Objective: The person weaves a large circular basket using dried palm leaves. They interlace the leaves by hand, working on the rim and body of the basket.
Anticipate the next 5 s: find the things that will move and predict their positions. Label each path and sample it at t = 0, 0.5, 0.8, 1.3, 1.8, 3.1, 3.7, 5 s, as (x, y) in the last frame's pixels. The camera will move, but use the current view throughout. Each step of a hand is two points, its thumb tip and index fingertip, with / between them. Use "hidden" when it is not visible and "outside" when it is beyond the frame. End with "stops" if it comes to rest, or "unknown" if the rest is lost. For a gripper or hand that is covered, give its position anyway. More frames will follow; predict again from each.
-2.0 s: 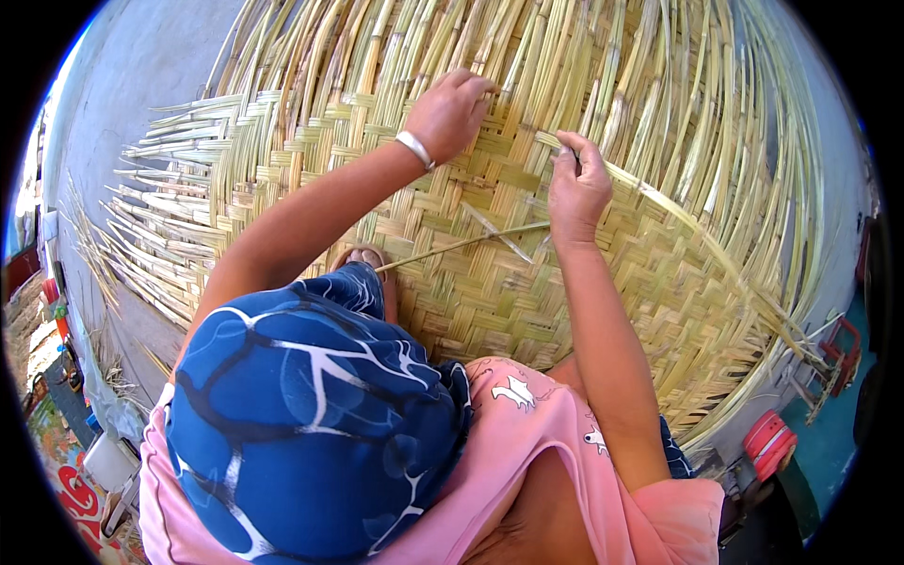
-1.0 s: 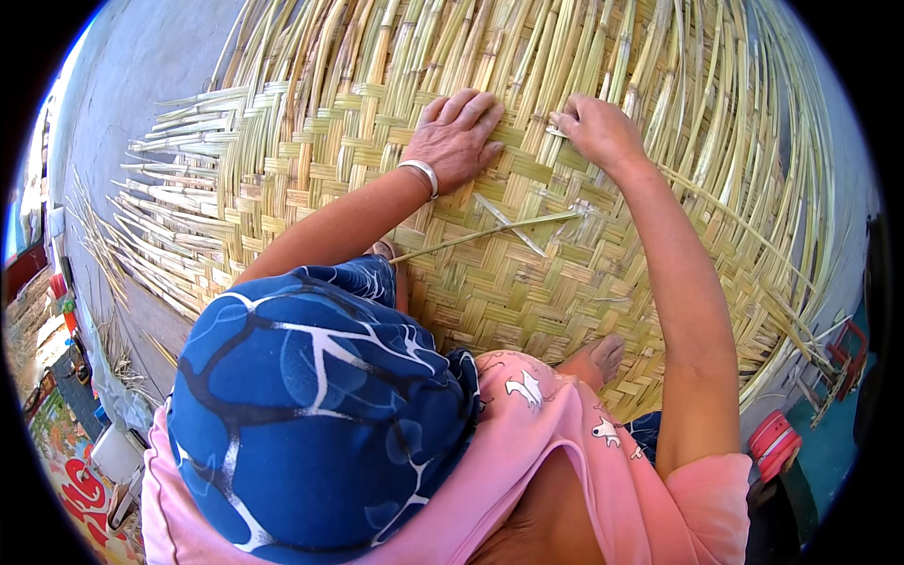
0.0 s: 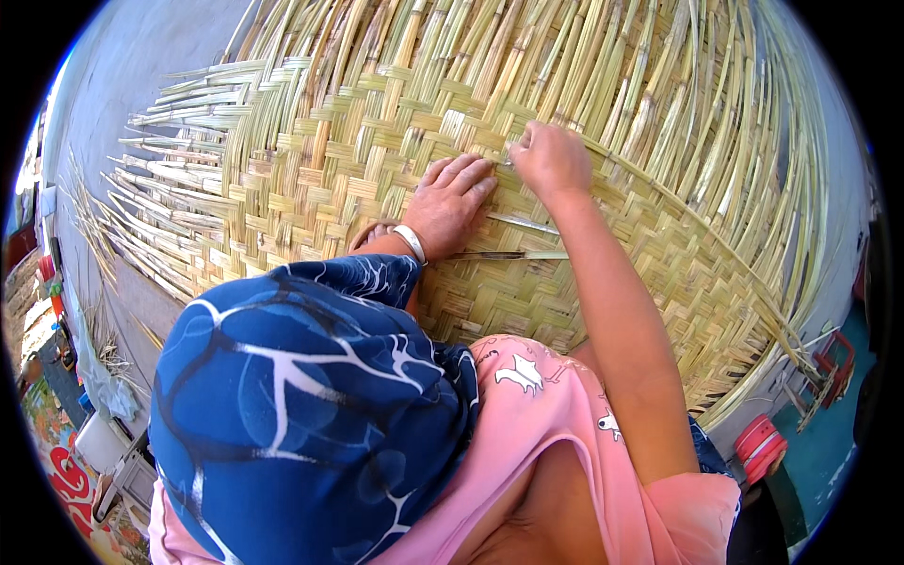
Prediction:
long dried palm leaf strip: (678, 202) (674, 203) (672, 197) (663, 190) (660, 189) (661, 190) (662, 191) (703, 222)
left hand: (479, 206)/(493, 174) (477, 204)/(491, 176) (477, 200)/(492, 174) (478, 197)/(493, 176) (481, 222)/(496, 202) (468, 172)/(474, 161) (509, 80)/(502, 62) (565, 121)/(572, 102)
right hand: (519, 143)/(528, 143) (518, 144)/(528, 147) (510, 133)/(528, 141) (503, 129)/(516, 129) (496, 166)/(516, 158) (493, 163)/(506, 161) (491, 163)/(508, 160) (641, 186)/(635, 184)

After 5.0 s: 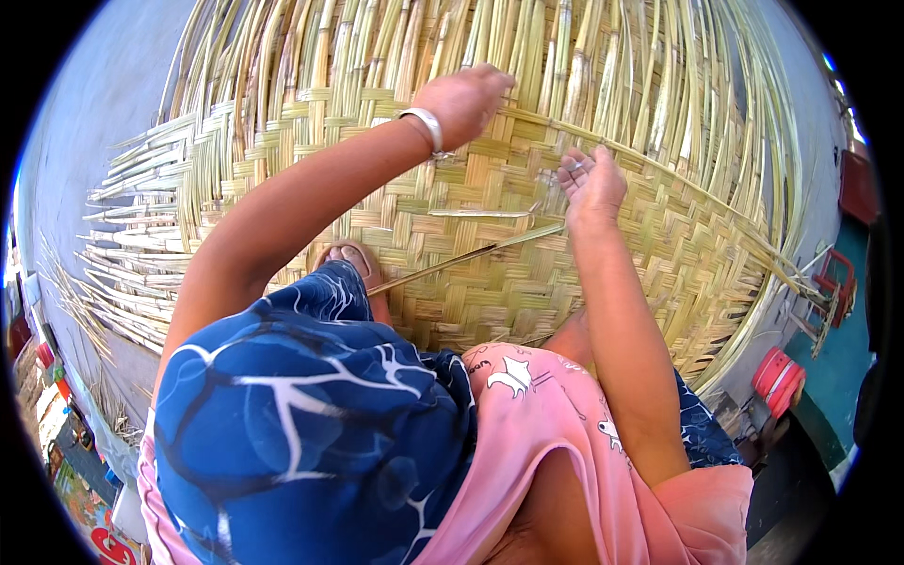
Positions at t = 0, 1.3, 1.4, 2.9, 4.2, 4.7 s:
long dried palm leaf strip: (664, 169) hidden hidden (707, 191) hidden hidden
left hand: (495, 99)/(499, 79) (526, 99)/(518, 89) (529, 103)/(523, 91) (504, 135)/(510, 117) (590, 73)/(582, 75) (636, 81)/(638, 92)
right hand: (592, 147)/(586, 146) (551, 74)/(552, 73) (553, 75)/(551, 73) (662, 222)/(656, 194) (667, 102)/(666, 107) (655, 106)/(643, 93)

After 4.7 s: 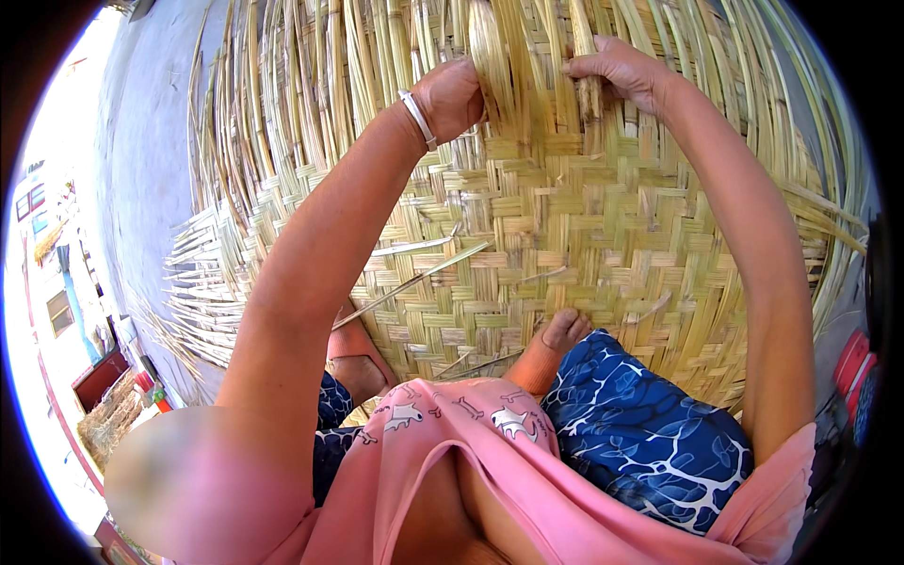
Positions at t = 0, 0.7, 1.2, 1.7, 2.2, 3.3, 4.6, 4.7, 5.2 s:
long dried palm leaf strip: hidden hidden hidden hidden (700, 94) (725, 148) hidden hidden hidden
left hand: (507, 55)/(526, 64) (517, 68)/(538, 76) (546, 84)/(554, 90) (551, 107)/(559, 98) (480, 111)/(484, 108) (526, 127)/(478, 71) (615, 69)/(610, 72) (615, 68)/(613, 69) (632, 64)/(640, 73)
right hand: (563, 68)/(565, 57) (582, 66)/(577, 62) (581, 13)/(546, 22) (573, 28)/(566, 28) (638, 83)/(636, 86) (651, 129)/(646, 129) (649, 80)/(653, 77) (648, 80)/(655, 79) (651, 74)/(662, 65)

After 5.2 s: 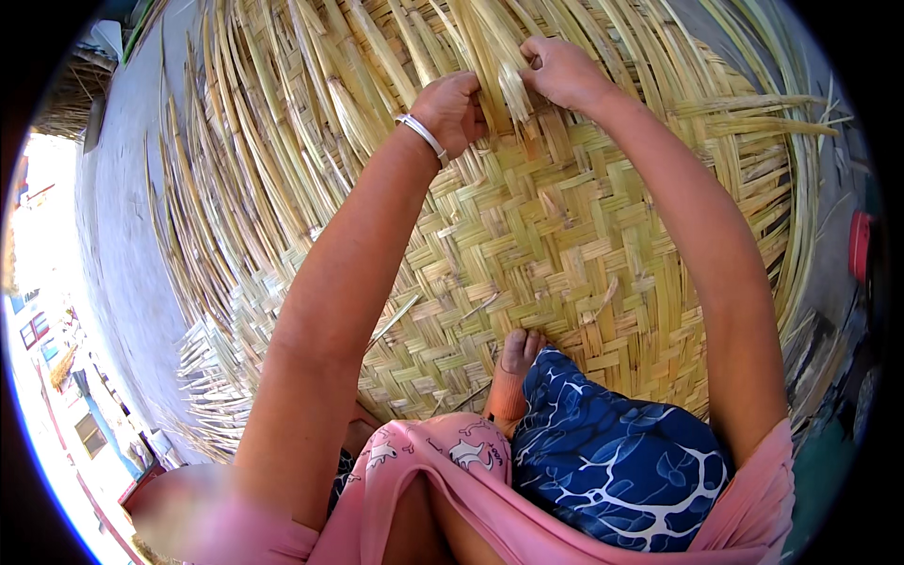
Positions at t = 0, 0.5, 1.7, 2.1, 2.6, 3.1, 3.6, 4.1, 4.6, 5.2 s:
long dried palm leaf strip: hidden hidden (702, 94) (539, 36) (535, 37) (548, 34) (649, 59) (662, 82) (668, 94) (627, 41)
left hand: (486, 71)/(501, 75) (526, 96)/(532, 97) (581, 124)/(567, 119) (558, 107)/(548, 112) (560, 108)/(552, 114) (559, 109)/(551, 105) (562, 111)/(556, 103) (554, 140)/(551, 112) (562, 145)/(567, 122) (617, 92)/(601, 94)
right hand: (515, 69)/(525, 54) (513, 44)/(502, 42) (663, 85)/(650, 84) (556, 58)/(564, 41) (545, 58)/(559, 52) (561, 62)/(557, 66) (597, 78)/(589, 75) (618, 104)/(611, 94) (637, 102)/(628, 95) (671, 72)/(661, 61)

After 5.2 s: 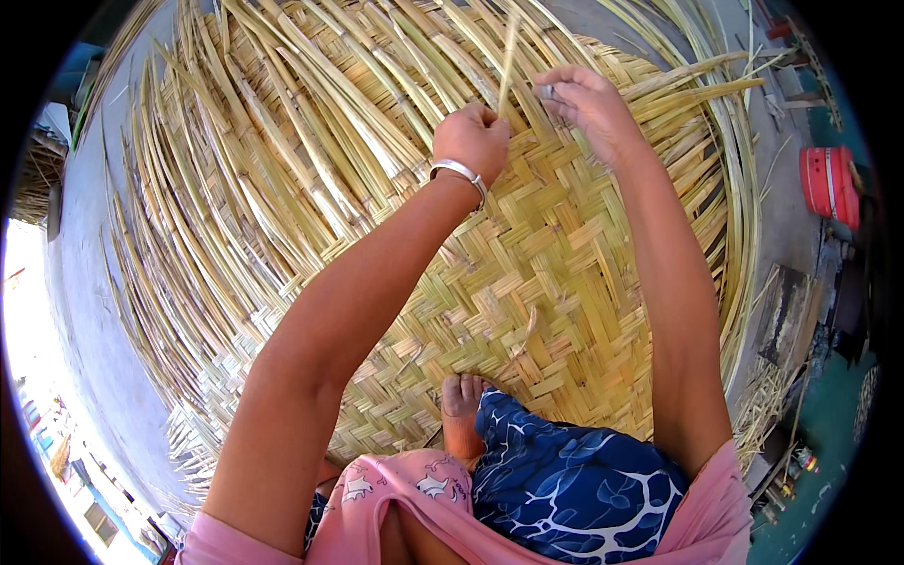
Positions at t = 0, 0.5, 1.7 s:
long dried palm leaf strip: (507, 65) (460, 59) (568, 60)
right hand: (557, 85)/(546, 76) (477, 76)/(503, 63) (541, 83)/(535, 77)

